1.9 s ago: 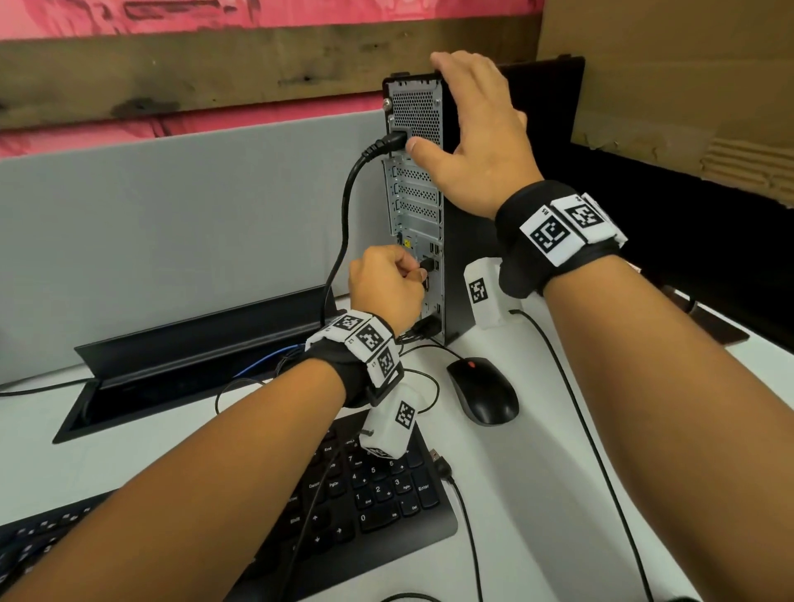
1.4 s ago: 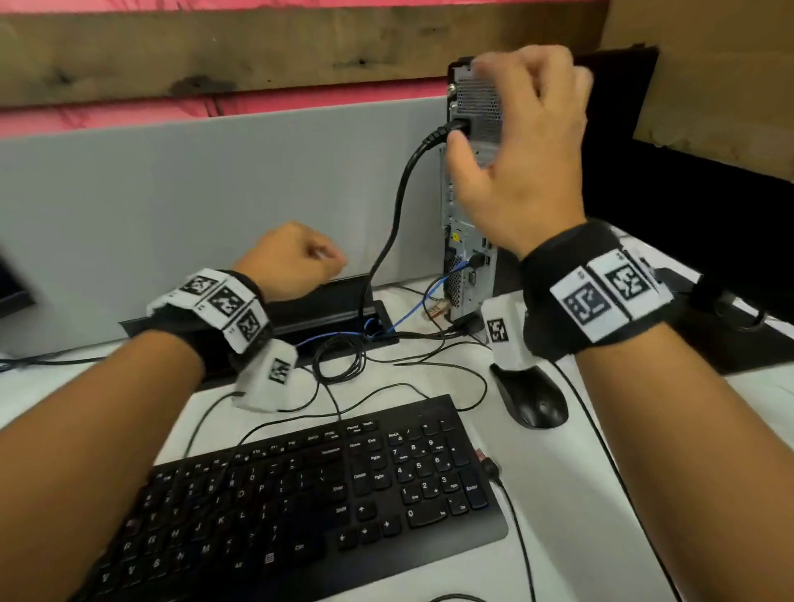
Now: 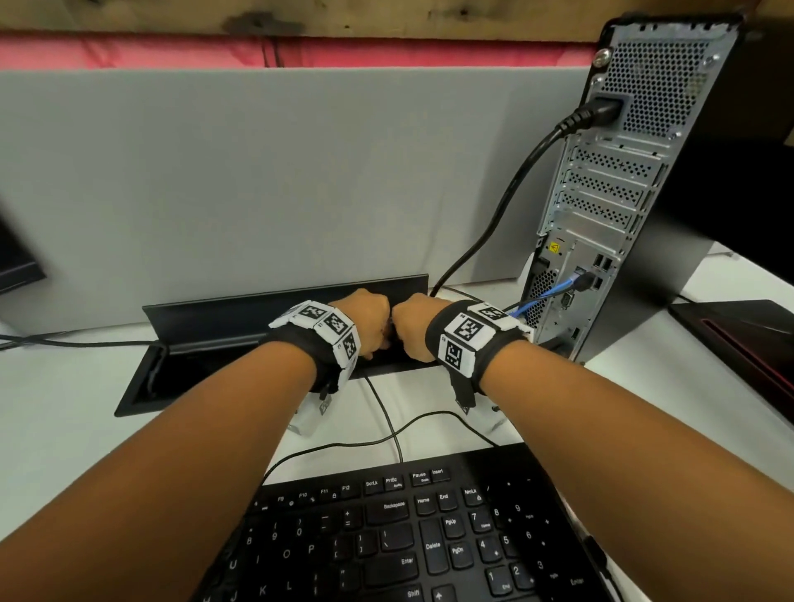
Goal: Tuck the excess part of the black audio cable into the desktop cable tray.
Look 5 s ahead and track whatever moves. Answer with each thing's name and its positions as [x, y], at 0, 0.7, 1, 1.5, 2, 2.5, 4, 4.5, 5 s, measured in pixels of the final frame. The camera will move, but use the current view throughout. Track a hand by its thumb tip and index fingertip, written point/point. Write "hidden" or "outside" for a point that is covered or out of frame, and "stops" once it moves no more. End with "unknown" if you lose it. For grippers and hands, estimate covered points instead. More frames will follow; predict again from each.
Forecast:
thin black coiled cable: [387, 341] [383, 358] [369, 378] [378, 377] outside stops
thin black USB mouse cable: [608, 577] [608, 577] [608, 577] [608, 577] [608, 577] [608, 577] [298, 475] [300, 432] outside
left hand: [388, 346]/[379, 347] [381, 351]/[375, 359] [379, 368]/[389, 366] [380, 345]/[379, 355] [392, 325]/[405, 335] [421, 469]/[437, 443] outside/[182, 576] [131, 546]/[56, 419] [171, 547]/[167, 513]
right hand: [409, 344]/[409, 345] [396, 356]/[402, 351] [387, 370]/[399, 342] [400, 343]/[409, 346] [407, 347]/[420, 359] [562, 483]/[553, 472] [303, 599]/[282, 575] [327, 576]/[300, 545] outside

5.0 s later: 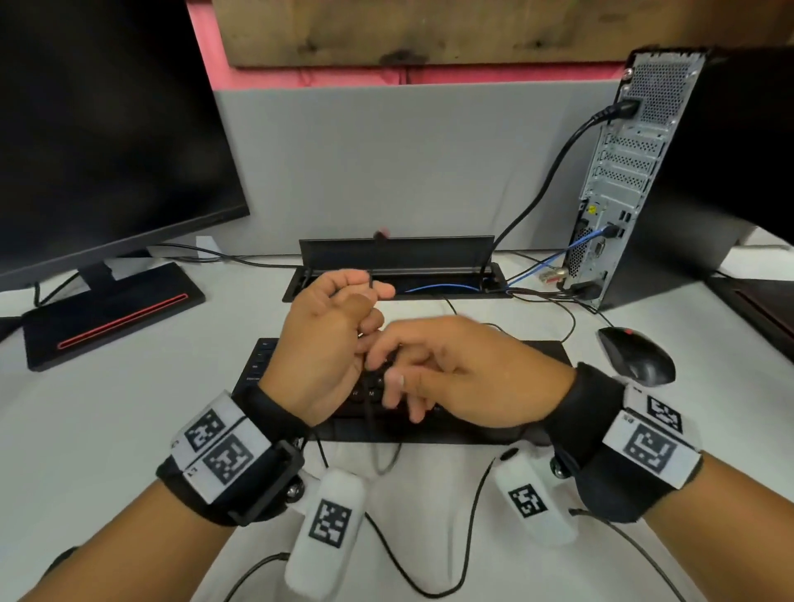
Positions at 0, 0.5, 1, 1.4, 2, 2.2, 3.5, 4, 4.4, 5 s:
thin black USB mouse cable: [370, 391] [430, 304] [469, 294] [418, 312] [450, 296] [426, 294] [446, 256] [452, 256] [447, 300] [548, 237]
left hand: [369, 294]/[371, 277] [407, 307]/[406, 328] [365, 289]/[370, 299] [431, 297]/[443, 302] [382, 279]/[390, 287] [419, 289]/[430, 292] [371, 263]/[364, 281] [384, 258]/[381, 277] [404, 277]/[402, 294] [548, 231]/[524, 254]
right hand: [389, 371]/[378, 367] [448, 291]/[470, 317] [579, 281]/[600, 307] [408, 300]/[406, 313] [511, 287]/[526, 303] [416, 296]/[403, 284] [535, 230]/[561, 266] [539, 260]/[545, 246] [475, 279]/[468, 207] [563, 243]/[572, 258]

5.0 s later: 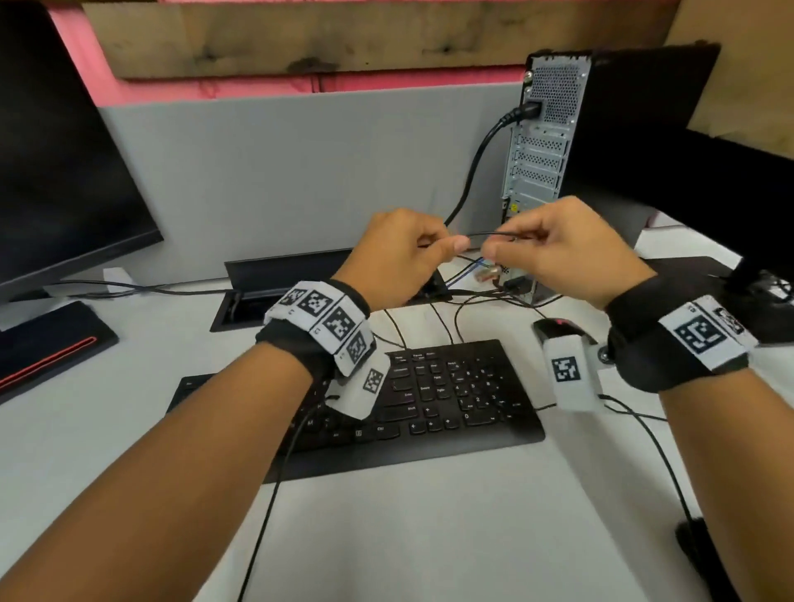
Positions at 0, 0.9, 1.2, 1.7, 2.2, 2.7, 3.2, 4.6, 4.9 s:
thin black USB mouse cable: [476, 238] [475, 234] [489, 257] [520, 295] [493, 241] [479, 274] [494, 273] [498, 277] [509, 262]
left hand: [467, 238]/[447, 261] [468, 220]/[455, 247] [473, 246]/[452, 278] [501, 272]/[486, 289] [463, 228]/[442, 256] [474, 198]/[495, 218] [494, 241]/[516, 256] [490, 266]/[521, 271] [496, 244]/[531, 246]
right hand: [482, 247]/[493, 261] [484, 227]/[489, 244] [498, 254]/[509, 267] [529, 313]/[542, 315] [529, 238]/[527, 255] [491, 257]/[492, 270] [499, 251]/[498, 263] [508, 250]/[512, 262] [526, 236]/[529, 259]

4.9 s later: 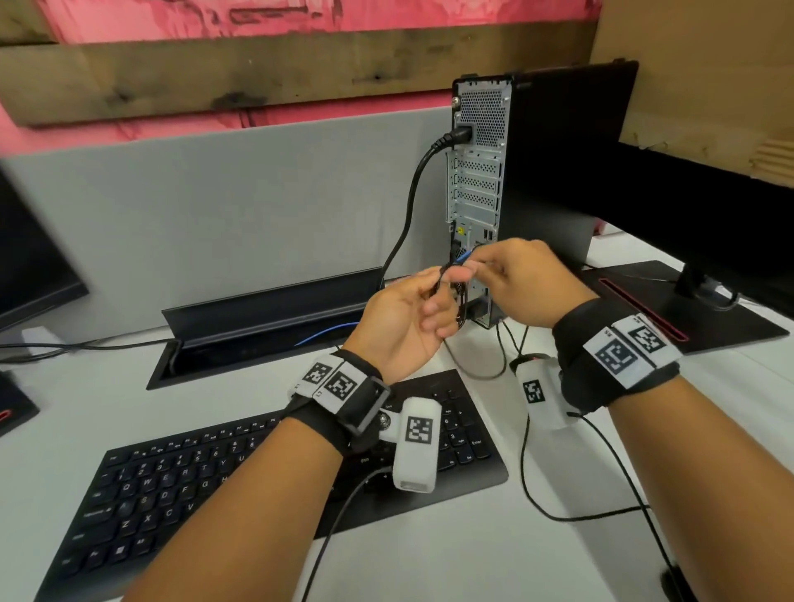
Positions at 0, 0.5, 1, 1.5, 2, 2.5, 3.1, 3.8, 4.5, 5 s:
thin black USB mouse cable: [453, 292] [449, 290] [460, 288] [460, 292] [461, 313] [441, 280] [456, 299] [453, 287] [422, 277] [428, 293]
left hand: [437, 275]/[472, 275] [438, 278]/[452, 265] [447, 267]/[478, 256] [456, 276]/[467, 257] [452, 280]/[479, 308] [421, 237]/[433, 224] [448, 264]/[464, 295] [442, 268]/[458, 287] [415, 241]/[426, 271] [410, 271]/[427, 286]
right hand: [468, 263]/[475, 286] [464, 294]/[471, 310] [474, 281]/[465, 300] [470, 318]/[480, 329] [454, 281]/[479, 279] [454, 305]/[449, 319] [463, 262]/[479, 273] [459, 267]/[461, 283] [516, 265]/[516, 274] [497, 230]/[500, 221]

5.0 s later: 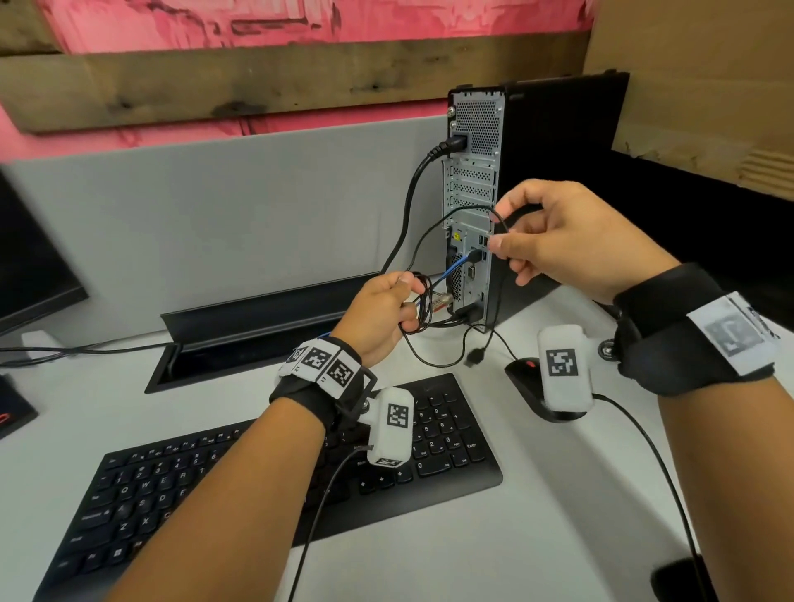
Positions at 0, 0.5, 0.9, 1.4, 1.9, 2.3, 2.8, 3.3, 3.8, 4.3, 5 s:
thin black USB mouse cable: [424, 298] [432, 309] [427, 295] [428, 286] [434, 355] [417, 330] [415, 322] [414, 313] [415, 309] [426, 289] [409, 329]
left hand: [407, 276]/[423, 291] [420, 287]/[433, 303] [406, 276]/[422, 285] [410, 256]/[425, 270] [436, 319]/[452, 335] [415, 295]/[413, 309] [397, 298]/[414, 297] [394, 289]/[412, 286] [393, 280]/[409, 280] [399, 263]/[424, 259] [404, 294]/[412, 307]
right hand: [491, 237]/[494, 227] [489, 188]/[489, 201] [446, 261]/[444, 256] [438, 281]/[432, 283] [550, 226]/[556, 245] [489, 222]/[480, 252] [464, 217]/[464, 234] [450, 215]/[447, 233] [427, 243]/[430, 251] [441, 274]/[447, 263] [508, 225]/[527, 266]

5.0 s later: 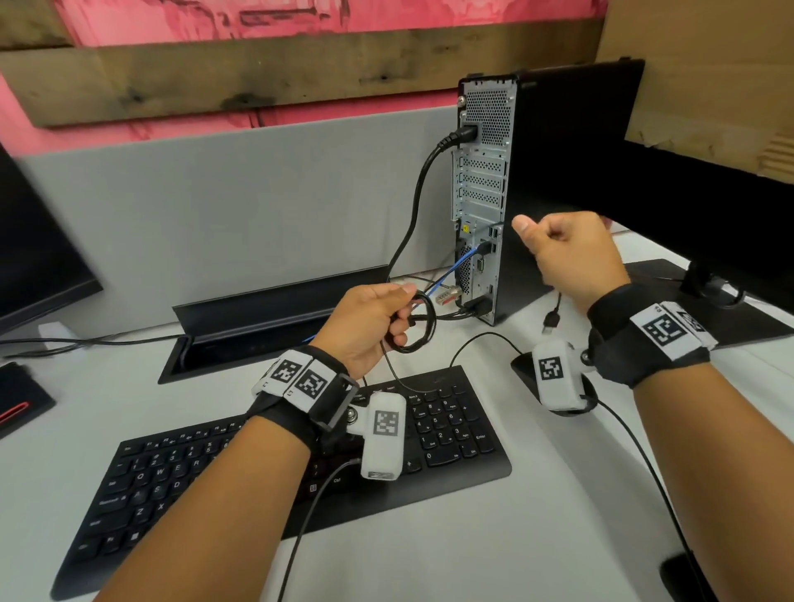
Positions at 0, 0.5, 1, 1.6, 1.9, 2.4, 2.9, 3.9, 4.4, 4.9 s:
thin black USB mouse cable: [418, 320] [410, 314] [406, 306] [425, 287] [404, 326] [425, 338] [408, 299] [395, 309] [399, 309] [416, 294]
left hand: [413, 285]/[421, 299] [398, 294]/[395, 291] [392, 283]/[388, 286] [403, 271]/[400, 269] [395, 281]/[401, 290] [424, 304]/[437, 327] [398, 282]/[410, 283] [383, 323]/[379, 320] [387, 315]/[381, 323] [418, 254]/[412, 269]
right hand: [518, 216]/[538, 257] [468, 216]/[461, 231] [458, 220]/[452, 233] [433, 282]/[423, 263] [496, 257]/[495, 261] [512, 235]/[521, 244] [490, 196]/[505, 210] [460, 259]/[435, 261] [454, 246]/[441, 248] [459, 250]/[457, 244]

